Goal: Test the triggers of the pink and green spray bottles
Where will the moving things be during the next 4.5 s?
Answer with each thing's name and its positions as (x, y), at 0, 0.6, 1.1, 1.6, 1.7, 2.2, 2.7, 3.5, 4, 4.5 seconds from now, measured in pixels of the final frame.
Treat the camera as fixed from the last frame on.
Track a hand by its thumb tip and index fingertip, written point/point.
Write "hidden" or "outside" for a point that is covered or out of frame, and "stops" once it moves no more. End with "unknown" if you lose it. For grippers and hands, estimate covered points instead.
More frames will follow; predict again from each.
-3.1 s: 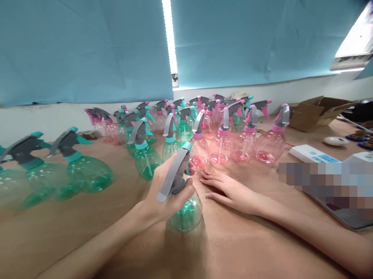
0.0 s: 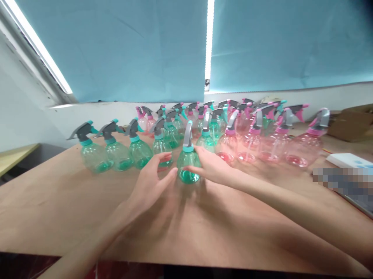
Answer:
green spray bottle: (188, 159) (237, 184) (230, 173) (233, 170) stops
left hand: (176, 167)/(171, 156) (254, 161)/(244, 153) (237, 155)/(239, 146) (239, 155)/(232, 154) (239, 156)/(231, 155) (244, 157)/(240, 148) (243, 156)/(240, 148) (243, 156)/(239, 149) (240, 159)/(234, 157) (238, 158)/(240, 148)
right hand: (185, 167)/(187, 150) (232, 203)/(232, 168) (244, 177)/(238, 165) (241, 178)/(234, 173) (240, 179)/(232, 171) (240, 183)/(232, 172) (240, 186)/(232, 171) stops

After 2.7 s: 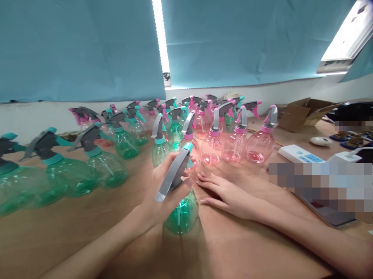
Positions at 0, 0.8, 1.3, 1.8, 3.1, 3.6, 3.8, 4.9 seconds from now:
left hand: (193, 179)/(189, 168) (193, 179)/(188, 170) (190, 184)/(182, 182) (188, 181)/(189, 168) (190, 178)/(194, 164) (189, 183)/(194, 166) (189, 183)/(195, 163) (188, 179)/(191, 172)

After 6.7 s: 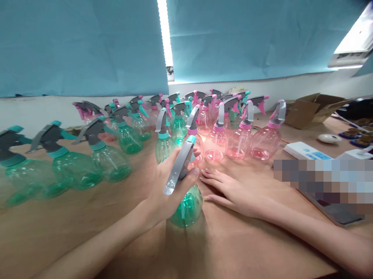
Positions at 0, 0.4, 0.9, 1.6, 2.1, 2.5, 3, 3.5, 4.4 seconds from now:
left hand: (198, 168)/(199, 156) (194, 173)/(194, 170) (192, 173)/(193, 171) (196, 171)/(197, 154) (195, 170)/(198, 153) (195, 169)/(198, 152) (196, 172)/(199, 158) (193, 175)/(191, 173) (189, 173)/(192, 166)
right hand: (206, 200)/(198, 178) (205, 200)/(199, 179) (206, 200)/(198, 179) (205, 200)/(197, 179) (205, 200)/(198, 179) (206, 200)/(199, 179) (206, 200)/(199, 179) (205, 199)/(200, 179) (200, 215)/(194, 183)

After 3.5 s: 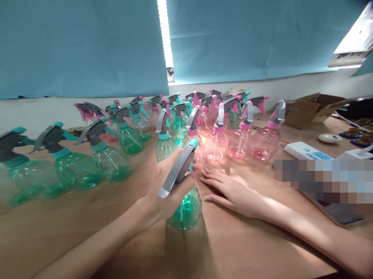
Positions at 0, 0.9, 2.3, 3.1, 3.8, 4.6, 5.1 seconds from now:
green spray bottle: (183, 194) (180, 198) (139, 157) (138, 151) stops
green spray bottle: (164, 143) (164, 143) (164, 143) (163, 150) (171, 168) (191, 193) (185, 189)
left hand: (193, 175)/(191, 173) (189, 173)/(192, 167) (102, 191)/(105, 184) (137, 185)/(140, 181) (159, 178)/(152, 164) (195, 167)/(199, 150) (190, 168)/(186, 167)
right hand: (206, 199)/(200, 179) (200, 215)/(194, 183) (132, 165)/(142, 150) (164, 153)/(170, 138) (159, 175)/(176, 155) (212, 191)/(204, 177) (207, 193)/(201, 181)

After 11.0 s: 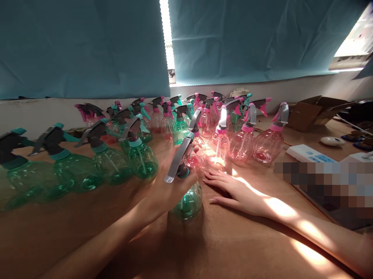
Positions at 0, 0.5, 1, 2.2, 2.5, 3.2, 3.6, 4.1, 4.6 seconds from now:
left hand: (193, 170)/(195, 157) (189, 171)/(185, 169) (195, 168)/(195, 148) (195, 167)/(197, 152) (194, 168)/(197, 152) (191, 171)/(191, 166) (193, 170)/(196, 159) (197, 167)/(198, 158) (194, 170)/(196, 155)

